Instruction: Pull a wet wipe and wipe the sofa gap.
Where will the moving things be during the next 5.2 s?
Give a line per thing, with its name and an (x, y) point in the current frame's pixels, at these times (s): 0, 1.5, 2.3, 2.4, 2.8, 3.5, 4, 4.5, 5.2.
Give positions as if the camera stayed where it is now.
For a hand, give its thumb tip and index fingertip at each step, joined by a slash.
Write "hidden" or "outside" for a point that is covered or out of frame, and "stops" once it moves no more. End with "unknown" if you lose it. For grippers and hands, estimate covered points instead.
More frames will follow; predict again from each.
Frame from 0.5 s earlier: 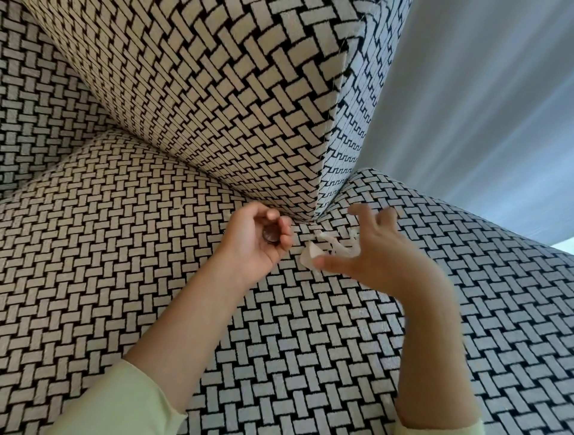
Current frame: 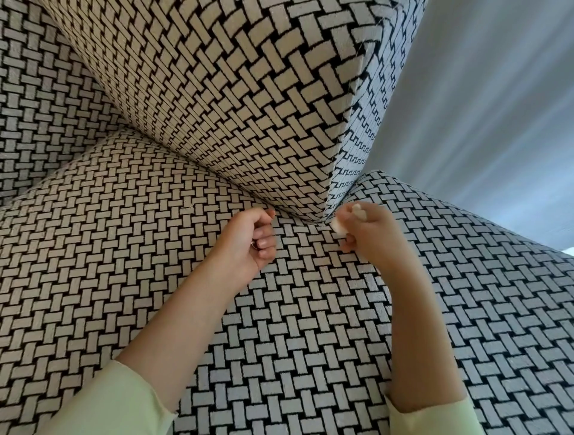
left hand: (270, 223)/(274, 216) (276, 228)/(294, 229) (219, 225)/(227, 226) (217, 225)/(226, 226) (219, 227)/(229, 228) (192, 263)/(202, 258) (50, 251)/(45, 239) outside outside
right hand: (337, 211)/(331, 218) (329, 223)/(329, 227) (268, 213)/(265, 208) (255, 201)/(257, 201) (233, 182)/(252, 194) (281, 214)/(267, 191) (159, 197)/(141, 197) outside outside

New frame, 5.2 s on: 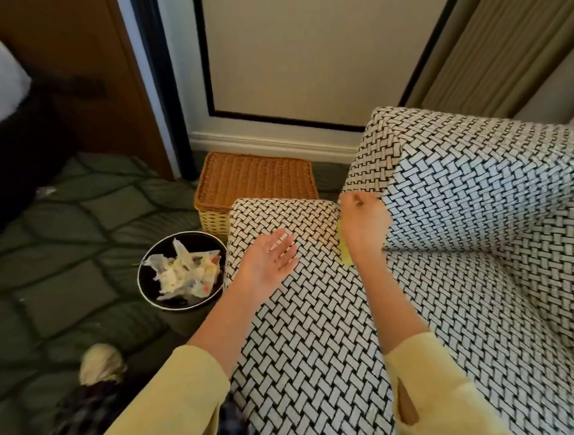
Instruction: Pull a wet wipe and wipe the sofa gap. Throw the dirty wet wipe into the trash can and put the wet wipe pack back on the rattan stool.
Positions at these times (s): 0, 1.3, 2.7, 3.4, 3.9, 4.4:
yellow pouch with black label: (344, 244) (344, 244) (357, 241) (340, 229) (284, 205) (270, 181)
left hand: (277, 237)/(288, 230) (212, 240)/(216, 233) (383, 234)/(386, 234) (341, 228)/(345, 243) (277, 198)/(279, 200) (262, 181)/(259, 181)
right hand: (350, 192)/(339, 206) (243, 222)/(237, 216) (372, 239)/(371, 238) (349, 227)/(348, 231) (310, 200)/(304, 198) (289, 177)/(281, 176)

